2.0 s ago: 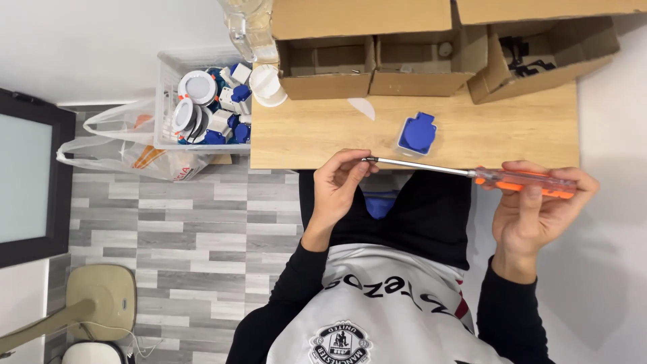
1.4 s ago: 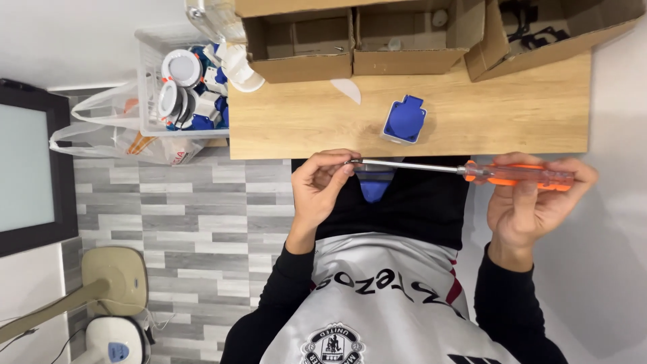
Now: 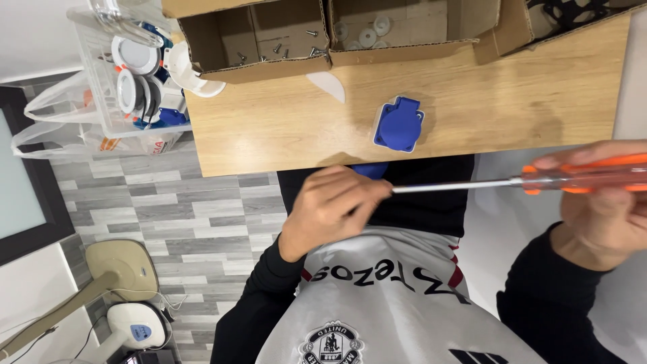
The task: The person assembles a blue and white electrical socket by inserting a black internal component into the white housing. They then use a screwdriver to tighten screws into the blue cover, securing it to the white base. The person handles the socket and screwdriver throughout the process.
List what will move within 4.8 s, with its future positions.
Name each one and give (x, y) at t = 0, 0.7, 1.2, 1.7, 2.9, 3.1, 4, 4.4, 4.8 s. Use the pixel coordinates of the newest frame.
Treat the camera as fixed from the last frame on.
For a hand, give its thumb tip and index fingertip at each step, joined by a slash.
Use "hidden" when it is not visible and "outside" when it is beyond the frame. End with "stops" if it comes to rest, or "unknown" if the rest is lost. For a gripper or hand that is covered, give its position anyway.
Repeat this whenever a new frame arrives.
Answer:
orange-handled screwdriver: (520, 182) (550, 157) (540, 127) (510, 134) (509, 133) (506, 134) (509, 133) (514, 136) (501, 134)
blue and white socket: (398, 125) (402, 136) (404, 142) stops
small metal screw: hidden (431, 163) (433, 137) (435, 136) (437, 135) (436, 136) (442, 136) (450, 136) (442, 136)
left hand: (384, 189)/(389, 193) (391, 159)/(425, 125) (414, 171)/(421, 122) (413, 161)/(424, 122) (409, 163)/(425, 121) (408, 162)/(425, 121) (410, 162)/(426, 120) stops
right hand: (613, 187)/(576, 156) outside outside/(624, 51) (548, 152)/(546, 103) (504, 152)/(589, 134) (519, 126)/(490, 131) (497, 150)/(580, 113) (533, 166)/(621, 116) (550, 148)/(511, 124)

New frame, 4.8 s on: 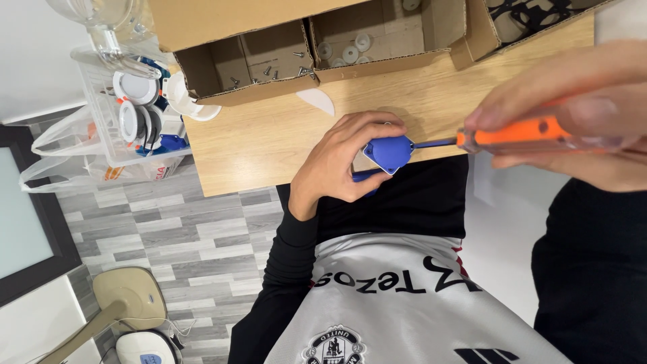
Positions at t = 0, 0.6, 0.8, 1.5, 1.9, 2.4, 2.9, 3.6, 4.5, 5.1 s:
orange-handled screwdriver: (465, 140) (466, 144) (463, 137) (465, 135) (465, 140) (461, 142) (459, 148) (458, 149) (453, 160) (459, 152)
right hand: (510, 150)/(472, 130) (449, 166)/(530, 91) (516, 150)/(529, 98) (438, 152)/(514, 68) (537, 144)/(536, 79) (485, 172)/(486, 107) (462, 178)/(499, 122) (467, 184)/(485, 142) (494, 184)/(486, 152) (478, 177)/(503, 167)

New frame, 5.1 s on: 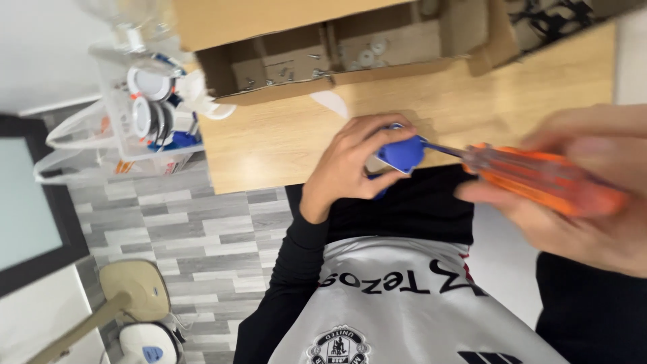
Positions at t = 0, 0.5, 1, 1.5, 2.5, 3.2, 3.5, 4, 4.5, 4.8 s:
orange-handled screwdriver: (471, 158) (420, 112) (371, 69) (397, 50) (508, 166) (512, 164) (510, 164) (509, 162) (528, 154) (586, 160)
blue and white socket: (400, 152) (404, 145) (394, 134) (392, 137) (399, 148) stops
small metal screw: hidden hidden hidden (285, 37) (370, 163) (370, 169) (368, 171) (372, 176) (394, 182) (405, 185)
left hand: (411, 173)/(413, 134) (410, 166)/(408, 127) (398, 145)/(396, 112) (408, 171)/(390, 118) (374, 166)/(370, 156) (359, 166)/(360, 165) (364, 172)/(363, 169) (367, 177)/(368, 177) (387, 189)/(386, 188) (401, 187)/(418, 156)

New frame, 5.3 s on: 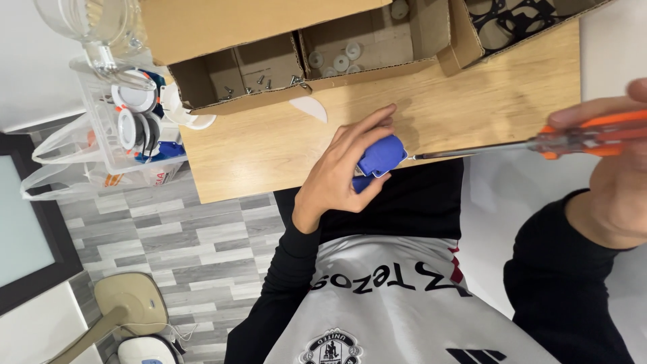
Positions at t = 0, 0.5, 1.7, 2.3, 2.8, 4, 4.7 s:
orange-handled screwdriver: (538, 144) (486, 140) (466, 148) (475, 148) (473, 156) (469, 150) (478, 170)
left hand: (390, 174)/(392, 132) (405, 186)/(395, 133) stops
right hand: outside/(627, 81) (557, 148)/(535, 77) (516, 148)/(468, 131) (491, 179)/(517, 111) (497, 194)/(517, 145) (469, 178)/(520, 102) (547, 176)/(470, 149)

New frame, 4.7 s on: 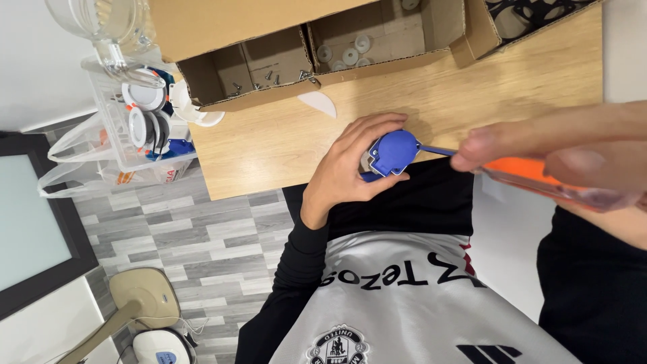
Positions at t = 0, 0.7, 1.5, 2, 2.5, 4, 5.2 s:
orange-handled screwdriver: (485, 165) (472, 154) (468, 157) (477, 166) (466, 154) (421, 71) (496, 138)
left hand: (412, 178)/(405, 125) (413, 178)/(404, 125) (413, 178)/(404, 125) (413, 177)/(406, 123) (413, 175)/(405, 123) (408, 169)/(388, 127) (325, 183)/(318, 144)
right hand: (558, 170)/(478, 142) (468, 192)/(540, 126) (462, 171)/(501, 137) (536, 191)/(456, 159) (488, 184)/(497, 149) (472, 71)/(467, 42) (578, 165)/(546, 131)

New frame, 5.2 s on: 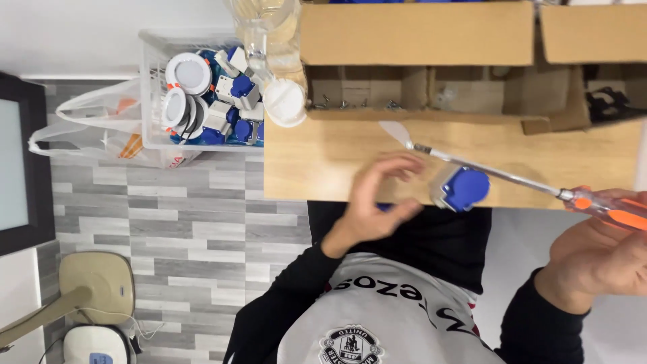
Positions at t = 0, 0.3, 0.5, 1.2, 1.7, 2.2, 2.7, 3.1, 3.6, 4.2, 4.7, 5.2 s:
orange-handled screwdriver: (568, 196) (544, 246) (533, 258) (524, 225) (523, 214) (515, 212) (531, 209) (604, 231) (603, 230) (578, 223) (563, 218) (574, 218)
small metal screw: (410, 146) (410, 207) (414, 235) (413, 223) (412, 209) (408, 214) (431, 230) (448, 242) (458, 213) (495, 206) (492, 206) (507, 206)
left hand: (420, 202)/(416, 166) (411, 223)/(411, 196) (418, 242)/(424, 229) (410, 224)/(413, 221) (411, 215)/(413, 210) (411, 216)/(410, 213) (441, 226)/(444, 229) (464, 228)/(479, 200) (465, 217)/(477, 191) (474, 224)/(477, 190) (475, 225)/(477, 185) (476, 224)/(479, 184)
right hand: outside/(611, 200) (620, 270)/outside (603, 283)/(643, 281) (592, 231)/(613, 225) (589, 217)/(604, 210) (575, 214)/(588, 207) (586, 203)/(592, 187) outside outside/(631, 223) outside/(639, 192) (558, 220)/(611, 237) (617, 256)/(609, 167)

